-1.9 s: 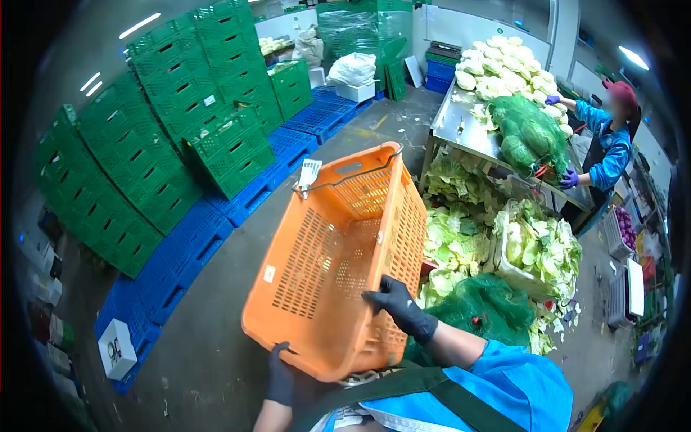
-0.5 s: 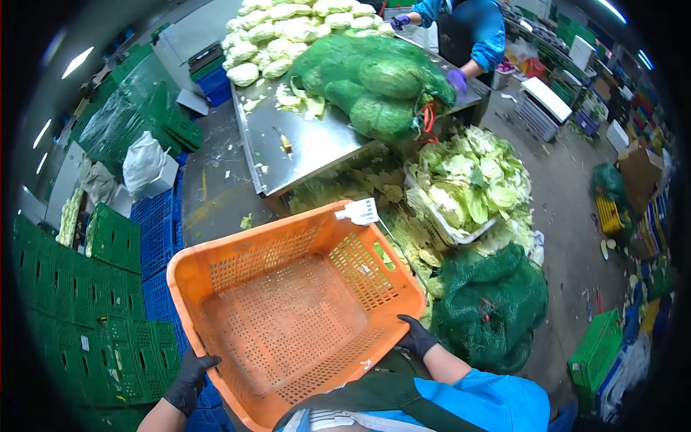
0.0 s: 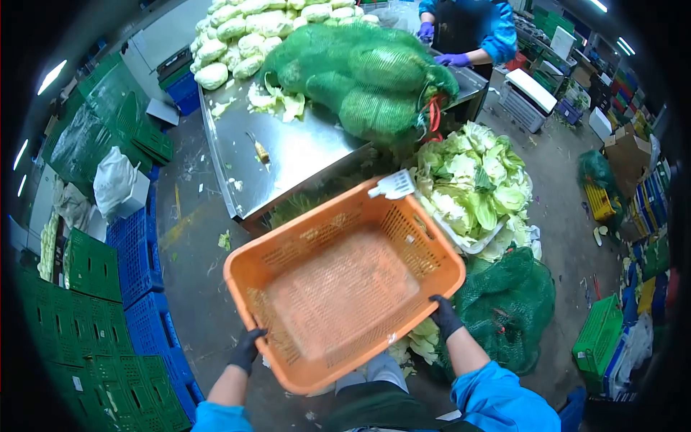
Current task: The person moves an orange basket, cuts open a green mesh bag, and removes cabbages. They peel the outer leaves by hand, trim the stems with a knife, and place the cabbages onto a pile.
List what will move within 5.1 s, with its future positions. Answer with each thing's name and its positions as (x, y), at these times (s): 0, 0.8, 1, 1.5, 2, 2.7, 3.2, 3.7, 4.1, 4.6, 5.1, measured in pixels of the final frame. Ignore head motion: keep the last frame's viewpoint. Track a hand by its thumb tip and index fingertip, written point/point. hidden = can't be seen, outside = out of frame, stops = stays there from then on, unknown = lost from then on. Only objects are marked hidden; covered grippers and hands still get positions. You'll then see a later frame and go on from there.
orange plastic basket: (343, 283) (331, 223) stops
curved knife with wooden handle: (259, 149) (259, 149) (259, 149) (259, 149) (258, 138) (258, 120) (249, 136) (275, 189) (323, 113) (296, 56) (273, 109)
green mesh bag of cabbages: (358, 78) (358, 78) (358, 78) (358, 78) (358, 78) (358, 78) (358, 78) (358, 78) (350, 72) (327, 66) (325, 84)
bunch of loose cabbage leaves: (278, 102) (278, 102) (278, 102) (278, 102) (278, 102) (270, 97) (294, 110) (320, 125) hidden hidden hidden
left hand: (265, 331)/(263, 318) (186, 305)/(189, 306) (146, 314)/(147, 311) (157, 211)/(160, 207) (213, 108)/(212, 85) (242, 94)/(256, 74) (261, 110)/(285, 96) (356, 16)/(364, 10) (328, 25)/(321, 34) (261, 51)/(261, 52) (235, 81)/(235, 80)
right hand: (431, 296)/(429, 292) (361, 279)/(369, 273) (271, 231)/(279, 223) (238, 180)/(248, 167) (245, 136)/(252, 130) (235, 116)/(244, 118) (227, 127)/(235, 127) (266, 170)/(279, 170) (286, 106)/(300, 107) (274, 57)/(280, 57) (256, 108)/(263, 104)

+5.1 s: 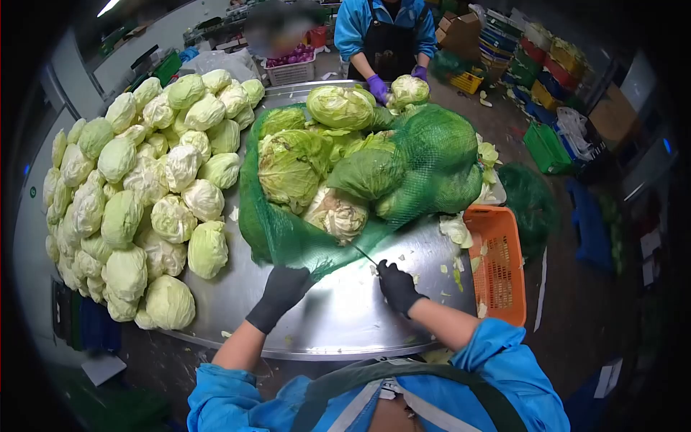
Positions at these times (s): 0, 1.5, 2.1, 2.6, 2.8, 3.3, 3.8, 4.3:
curved knife with wooden handle: (369, 259) (438, 296) (447, 308) (458, 301) (461, 298) (471, 290) hidden hidden
green mesh bag of cabbages: (362, 189) (385, 185) stops
pale green cabbage: (365, 173) (389, 295) (407, 295) (402, 288) (400, 287) (405, 297) (428, 294) (429, 283)
left hand: (313, 281)/(302, 281) (400, 291)/(379, 253) (435, 292)/(413, 269) (425, 280)/(401, 260) (420, 282)/(397, 261) (417, 295)/(401, 261) (449, 297)/(421, 262) (442, 284)/(434, 237)
right hand: (383, 275)/(385, 264) (422, 305)/(426, 288) (446, 315)/(449, 304) (440, 292)/(441, 287) (437, 300)/(438, 292) (462, 291)/(467, 277) (463, 283)/(466, 272) (469, 276)/(478, 263)

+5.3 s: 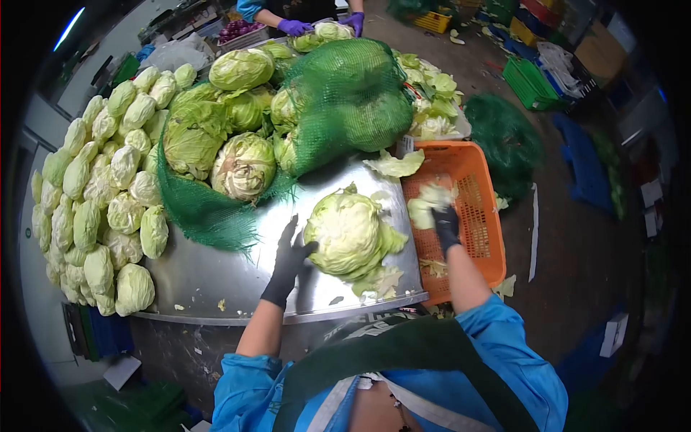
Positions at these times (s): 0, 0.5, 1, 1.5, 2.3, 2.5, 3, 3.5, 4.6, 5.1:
curved knife with wooden handle: hidden (365, 222) (392, 205) (413, 191) (391, 211) hidden hidden hidden (428, 217) (391, 241)
pale green cabbage: (345, 232) (353, 233) (341, 237) (365, 227) (375, 211) (377, 212) (368, 216) (377, 242) (336, 247) (301, 247)
left hand: (316, 245)/(295, 219) (366, 245)/(322, 203) (328, 244)/(303, 220) (365, 246)/(339, 194) (380, 232)/(347, 185) (381, 235)/(349, 188) (363, 230)/(325, 188) (352, 215)/(354, 201) (311, 270)/(313, 243) (312, 254)/(332, 233)
right hand: (426, 207)/(434, 206) (377, 237)/(384, 210) (442, 202)/(458, 187) (402, 205)/(409, 205) (401, 223)/(411, 196) (406, 202)/(416, 184) (406, 216)/(421, 191) (396, 263)/(409, 220) (410, 240)/(400, 226) (349, 289)/(351, 244)

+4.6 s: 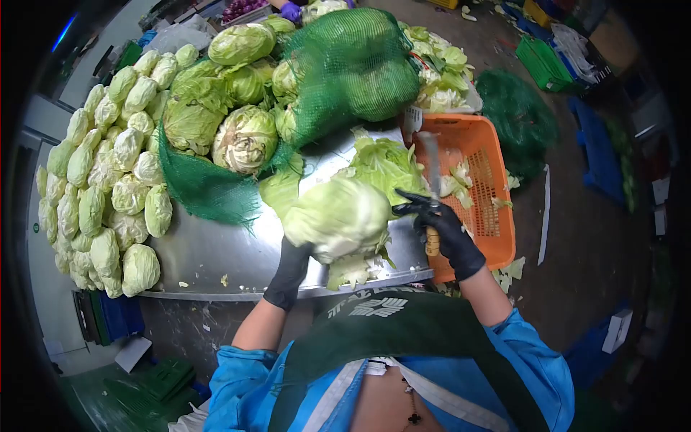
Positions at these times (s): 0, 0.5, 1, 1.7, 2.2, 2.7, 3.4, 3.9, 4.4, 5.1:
curved knife with wooden handle: (433, 189) (390, 212) (354, 213) (443, 144) (312, 181) (219, 189) (184, 227) (153, 195) (212, 173) (275, 181)
pale green cabbage: (337, 219) (303, 217) (295, 204) (278, 225) (276, 259) (181, 310) (162, 300) (105, 148) (114, 131) (114, 131)
large cabbage with browned leaves: (195, 113) (195, 113) (195, 113) (195, 113) (195, 113) (195, 113) (195, 113) (195, 113) (195, 113) (223, 184)
left hand: (309, 243)/(313, 215) (310, 227)/(332, 205) (254, 249)/(282, 210) (287, 224)/(319, 200) (239, 253)/(255, 222) (141, 282)/(158, 256) (126, 291)/(132, 274) (85, 164)/(89, 158) (154, 101)/(159, 89) (172, 214)/(160, 175)
right hand: (413, 212)/(403, 198) (344, 263)/(348, 214) (332, 242)/(337, 187) (406, 175)/(404, 167) (284, 260)/(285, 216) (219, 252)/(221, 216) (189, 258)/(185, 228) (149, 218)/(153, 206) (197, 195)/(202, 193) (246, 203)/(259, 189)

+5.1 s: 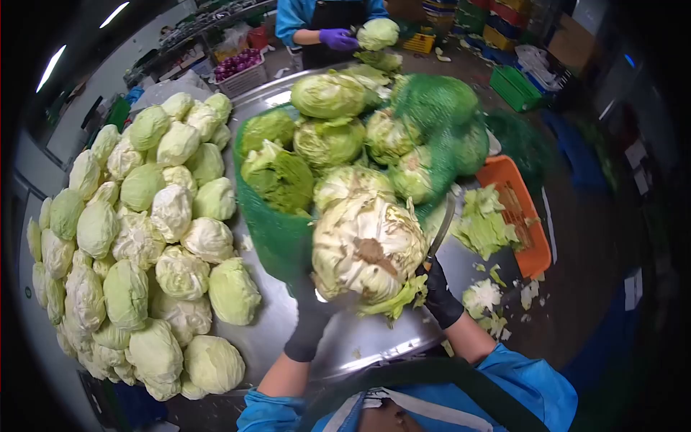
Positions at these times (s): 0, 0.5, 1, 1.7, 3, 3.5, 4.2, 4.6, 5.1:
curved knife with wooden handle: (439, 235) (529, 237) (530, 243) (530, 251) hidden hidden (513, 204) (511, 190) (516, 200)
large cabbage with browned leaves: (367, 248) (452, 243) (494, 237) (474, 246) (467, 232) (471, 239) (478, 229) (461, 239) (473, 228)
left hand: (352, 289)/(311, 243) (461, 258)/(434, 232) (526, 243)/(502, 209) (485, 246)/(468, 238) (481, 219)/(457, 199) (483, 241)/(469, 212) (489, 243)/(480, 206) (455, 249)/(427, 223) (488, 230)/(452, 205)
right hand: (412, 261)/(412, 247) (518, 247)/(521, 224) (523, 239)/(505, 238) (527, 252)/(526, 247) (496, 258)/(493, 246) (489, 232)/(486, 226) (510, 233)/(516, 205) (506, 205)/(511, 196) (497, 218)/(501, 203)

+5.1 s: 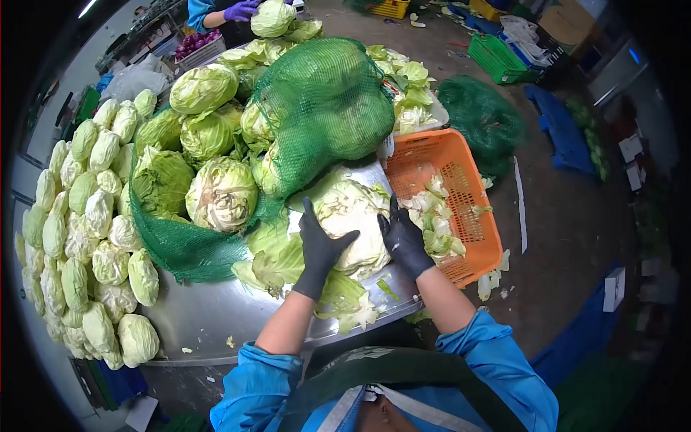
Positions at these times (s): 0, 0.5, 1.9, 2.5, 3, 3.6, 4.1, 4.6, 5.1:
curved knife with wooden handle: (435, 189) (443, 203) hidden (424, 233) (423, 239) (427, 213) (429, 196) (434, 205) (453, 240)
large cabbage with browned leaves: (351, 227) (367, 224) (398, 227) (408, 242) (412, 245) (410, 243) (412, 236) (406, 248) (404, 252)
left hand: (356, 234)/(304, 201) (358, 238)/(323, 190) (401, 239)/(388, 193) (410, 255)/(384, 208) (416, 255)/(380, 218) (414, 253)/(378, 223) (401, 260)/(372, 228) (398, 270)/(373, 237) (411, 266)/(362, 232)
right hand: (379, 217)/(394, 197) (439, 221)/(448, 208) (427, 221)/(454, 191) (436, 254)/(447, 228) (433, 260)/(449, 234) (438, 237)/(447, 219) (435, 213)/(439, 207) (430, 227)/(439, 206) (442, 248)/(432, 242)

